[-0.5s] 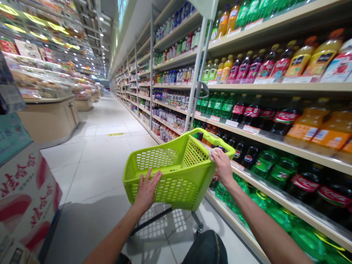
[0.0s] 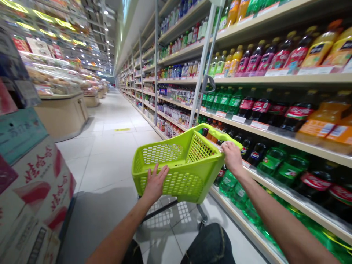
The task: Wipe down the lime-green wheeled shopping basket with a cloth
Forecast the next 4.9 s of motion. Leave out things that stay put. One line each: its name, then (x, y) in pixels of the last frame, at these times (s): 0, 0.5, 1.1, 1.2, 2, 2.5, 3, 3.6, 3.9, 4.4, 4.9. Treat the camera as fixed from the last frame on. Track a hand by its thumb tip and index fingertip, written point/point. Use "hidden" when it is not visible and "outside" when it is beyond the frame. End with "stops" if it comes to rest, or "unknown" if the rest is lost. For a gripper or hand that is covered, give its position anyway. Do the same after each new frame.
small whitish cloth: (224, 146) (218, 149) (207, 153) (224, 147) (219, 148) (207, 153) (204, 154) (180, 165) (176, 169) (144, 161) (132, 170)
right hand: (221, 152)/(216, 147) (213, 156)/(208, 152) (212, 162)/(205, 157) (225, 155)/(218, 150) (220, 156)/(214, 149) (208, 160)/(202, 154) (206, 163)/(199, 155) (189, 168)/(183, 159) (182, 170)/(179, 159) (194, 162)/(191, 156) (195, 166)/(192, 161)

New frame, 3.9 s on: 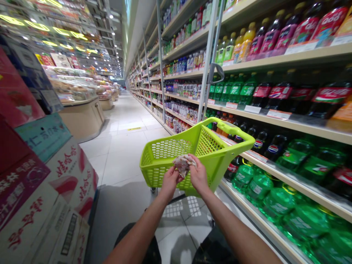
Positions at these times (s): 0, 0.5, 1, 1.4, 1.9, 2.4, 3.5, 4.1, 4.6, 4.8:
lime-green wheeled shopping basket: (192, 157) (191, 156) (192, 160) (193, 161) (193, 161) (195, 162) (195, 162) stops
small whitish cloth: (183, 164) (153, 157) (142, 165) (160, 165) (152, 163) (146, 165) (176, 164) (161, 165) (180, 165) (153, 166)
left hand: (183, 170)/(183, 164) (155, 161)/(154, 153) (142, 168)/(146, 161) (157, 167)/(162, 162) (151, 167)/(155, 162) (147, 170)/(152, 161) (174, 166)/(175, 164) (160, 166)/(161, 163) (176, 169)/(177, 165) (153, 170)/(154, 165)
right hand: (190, 165)/(187, 154) (202, 157)/(199, 151) (203, 161)/(201, 155) (202, 165)/(198, 158) (204, 167)/(199, 158) (205, 167)/(201, 159) stops

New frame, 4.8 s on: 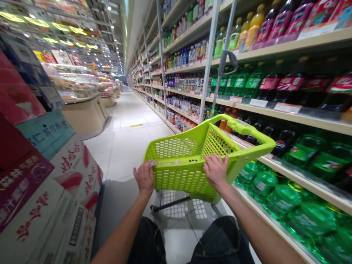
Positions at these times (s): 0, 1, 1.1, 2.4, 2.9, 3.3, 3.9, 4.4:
small whitish cloth: (153, 163) (155, 162) (173, 163) (189, 164) (202, 160) (201, 159) (242, 143) (259, 144)
left hand: (153, 166)/(154, 162) (153, 167)/(154, 161) (170, 166)/(172, 161) (187, 173)/(187, 158) (174, 177)/(176, 162) (174, 175)/(177, 164) (174, 173)/(176, 163) (174, 172)/(175, 162)
right hand: (206, 163)/(203, 157) (205, 163)/(203, 157) (204, 163)/(202, 157) (193, 167)/(191, 157) (206, 163)/(202, 159) (207, 164)/(200, 160) (252, 151)/(244, 146) (258, 155)/(250, 147)

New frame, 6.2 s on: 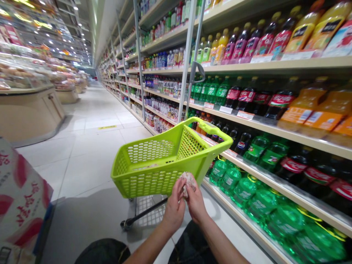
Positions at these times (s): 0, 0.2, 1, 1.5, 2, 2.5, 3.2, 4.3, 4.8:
lime-green wheeled shopping basket: (167, 159) (168, 159) (169, 158) (170, 159) (171, 159) (171, 158) (170, 157) (172, 156) (173, 154)
small whitish cloth: (187, 181) (226, 151) (186, 158) (195, 151) (208, 145) (220, 143) (191, 156) (194, 149) (188, 149)
left hand: (182, 199)/(182, 180) (162, 179)/(164, 165) (151, 181)/(153, 165) stops
right hand: (187, 184)/(187, 173) (222, 159)/(222, 147) (190, 164)/(182, 160) (197, 158)/(190, 154) (208, 152)/(202, 146) (217, 150)/(212, 141) (198, 161)/(190, 156) (194, 155)/(186, 148) (186, 157)/(180, 150)

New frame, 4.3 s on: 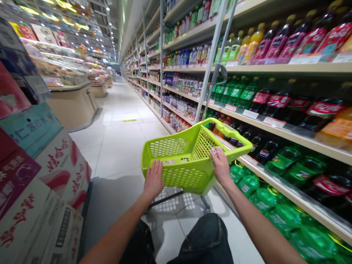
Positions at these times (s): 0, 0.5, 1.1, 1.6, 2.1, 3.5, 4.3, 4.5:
lime-green wheeled shopping basket: (190, 157) (191, 155) (191, 152) (192, 152) (188, 152) (188, 149) stops
small whitish cloth: (213, 153) (207, 152) (183, 160) (198, 155) (179, 163) (178, 167) (184, 188) (188, 174)
left hand: (160, 180)/(161, 163) (158, 181)/(158, 164) (155, 181)/(155, 165) (154, 181)/(157, 168) (162, 186)/(165, 172) (164, 181)/(171, 168) (168, 177)/(175, 168) (168, 179)/(175, 167)
right hand: (212, 159)/(205, 151) (204, 160)/(198, 152) (185, 167)/(179, 163) (199, 163)/(192, 156) (182, 170)/(175, 164) (181, 178)/(174, 169) (185, 193)/(178, 187) (190, 185)/(183, 177)

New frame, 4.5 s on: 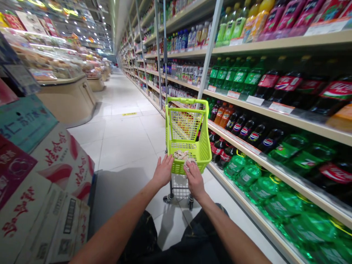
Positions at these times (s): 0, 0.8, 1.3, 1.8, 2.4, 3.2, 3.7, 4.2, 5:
small whitish cloth: (188, 166) (194, 171) (203, 165) (194, 164) (179, 172) (174, 156) (199, 156) (196, 159) (204, 159)
left hand: (168, 170)/(174, 159) (170, 174)/(175, 160) (169, 176)/(175, 160) (169, 176)/(175, 160) (159, 172)/(167, 159) (161, 171)/(168, 157) (164, 169)/(171, 159) (166, 171)/(173, 159) (167, 172)/(175, 161)
right hand: (190, 176)/(183, 169) (195, 180)/(188, 175) (203, 175)/(197, 167) (195, 175)/(190, 167) (177, 180)/(169, 175) (175, 164)/(169, 155) (201, 166)/(193, 159) (199, 169)/(191, 161) (204, 169)/(197, 161)

